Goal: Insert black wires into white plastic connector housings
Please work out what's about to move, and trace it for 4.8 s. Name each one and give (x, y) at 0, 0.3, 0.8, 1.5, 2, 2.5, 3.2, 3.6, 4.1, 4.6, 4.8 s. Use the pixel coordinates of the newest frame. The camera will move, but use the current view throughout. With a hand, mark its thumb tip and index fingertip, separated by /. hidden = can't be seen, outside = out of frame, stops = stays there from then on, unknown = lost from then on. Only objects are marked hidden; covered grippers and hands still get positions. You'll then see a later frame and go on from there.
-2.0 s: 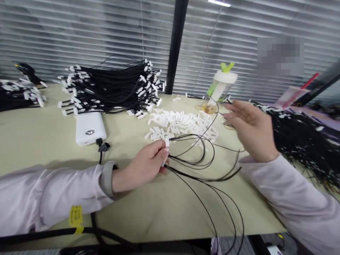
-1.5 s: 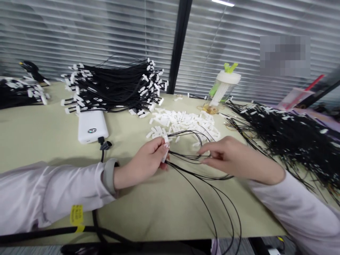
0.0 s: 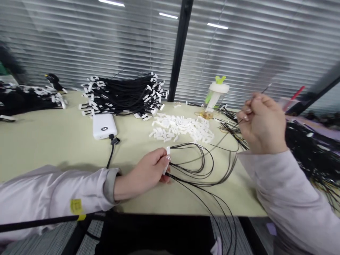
black wire harness with white connectors: (182, 169) (181, 168) (180, 169) (181, 171) (180, 171) (174, 153) (174, 155) (174, 156) (174, 154) stops
left hand: (172, 157)/(168, 166) (174, 155)/(170, 164) (175, 158)/(174, 167) (175, 161)/(176, 169) (175, 161)/(173, 170) (169, 147)/(166, 157) (169, 149)/(167, 158) (169, 148)/(167, 158) (168, 146)/(166, 156) stops
right hand: (247, 98)/(251, 100) (187, 144)/(187, 147) (182, 152)/(182, 157) (182, 154)/(182, 159) (181, 154)/(179, 157) (179, 162)/(184, 171) (175, 164)/(183, 175) (174, 165)/(180, 175) (184, 162)/(186, 167) (248, 102)/(245, 91) (234, 109)/(240, 91)

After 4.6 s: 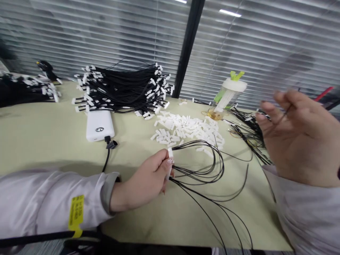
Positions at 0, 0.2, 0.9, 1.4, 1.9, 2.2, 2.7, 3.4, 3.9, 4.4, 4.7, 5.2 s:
black wire harness with white connectors: (184, 171) (184, 171) (186, 181) (186, 183) (183, 164) (181, 159) (181, 164) (183, 165) (184, 167) (184, 168) (184, 169) (184, 171)
left hand: (174, 159)/(171, 170) (175, 159)/(171, 170) (182, 164)/(178, 175) (182, 167)/(179, 176) (173, 153)/(170, 165) (170, 150)/(169, 161) (174, 155)/(171, 166) (173, 155)/(169, 165) (175, 155)/(171, 166) (176, 156)/(171, 167) (176, 157)/(173, 168) (176, 162)/(174, 172)
right hand: (287, 110)/(285, 95) (269, 121)/(282, 96) (194, 170)/(191, 174) (191, 172)/(192, 178) (214, 145)/(220, 151) (201, 173)/(213, 184) (184, 175)/(183, 181) (255, 117)/(252, 114) (205, 161)/(192, 146) (193, 159)/(197, 169) (192, 161)/(196, 171) (189, 162)/(190, 171)

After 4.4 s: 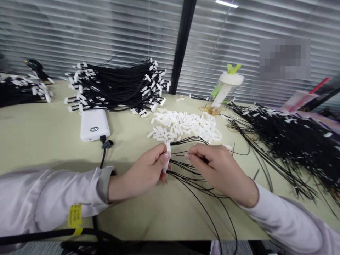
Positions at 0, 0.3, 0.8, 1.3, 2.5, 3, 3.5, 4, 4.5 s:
black wire harness with white connectors: (181, 164) (181, 165) (181, 168) (176, 151) (179, 159) (183, 161) (181, 164) (182, 167) (182, 168)
left hand: (172, 153)/(168, 164) (172, 154)/(170, 165) (172, 159)/(171, 170) (163, 144)/(162, 154) (168, 151)/(168, 161) (170, 150)/(168, 161) (172, 152)/(169, 163) (176, 155)/(172, 166) (176, 155)/(172, 167)
right hand: (190, 156)/(194, 165) (189, 157)/(193, 167) (186, 158)/(187, 167) (212, 152)/(217, 158) (194, 166)/(193, 174) (256, 126)/(245, 120) (193, 163)/(186, 164) (188, 160)/(187, 164) (188, 160)/(189, 163)

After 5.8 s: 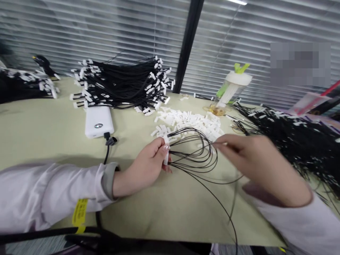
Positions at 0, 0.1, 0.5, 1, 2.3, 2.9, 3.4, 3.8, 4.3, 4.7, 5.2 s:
black wire harness with white connectors: (181, 154) (181, 155) (184, 160) (184, 164) (185, 167) (179, 150) (179, 150) (184, 159) (184, 163) (184, 164) (185, 168)
left hand: (168, 145)/(168, 155) (168, 146)/(167, 155) (172, 149)/(170, 160) (174, 152)/(172, 163) (177, 157)/(174, 167) (166, 141)/(167, 147) (165, 141)/(166, 148) (172, 148)/(170, 159) (174, 150)/(172, 161) (176, 151)/(173, 162) (179, 154)/(175, 166)
right hand: (218, 147)/(214, 151) (241, 129)/(234, 124) (223, 139)/(216, 121) (194, 159)/(192, 167) (190, 161)/(200, 176) (213, 160)/(227, 171) (260, 129)/(254, 119) (210, 152)/(204, 148) (199, 159)/(194, 163) (197, 159)/(193, 163) (195, 164)/(192, 166)

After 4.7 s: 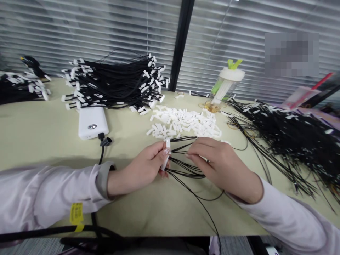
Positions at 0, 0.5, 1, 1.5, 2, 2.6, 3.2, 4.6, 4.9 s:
black wire harness with white connectors: (180, 161) (180, 165) (176, 157) (179, 152) (180, 158) (180, 162) (180, 164) (180, 170) (180, 169)
left hand: (171, 149)/(169, 160) (174, 152)/(170, 164) (167, 144)/(166, 154) (164, 144)/(164, 153) (168, 147)/(166, 158) (170, 150)/(167, 161) (171, 152)/(168, 163) (175, 154)/(169, 166) (175, 155)/(169, 166)
right hand: (192, 156)/(188, 160) (190, 161)/(187, 163) (202, 184)/(188, 194) (247, 105)/(248, 111) (191, 153)/(192, 155) (188, 164)/(190, 171) (188, 161)/(190, 168) (182, 161)/(193, 173) (181, 163)/(194, 174)

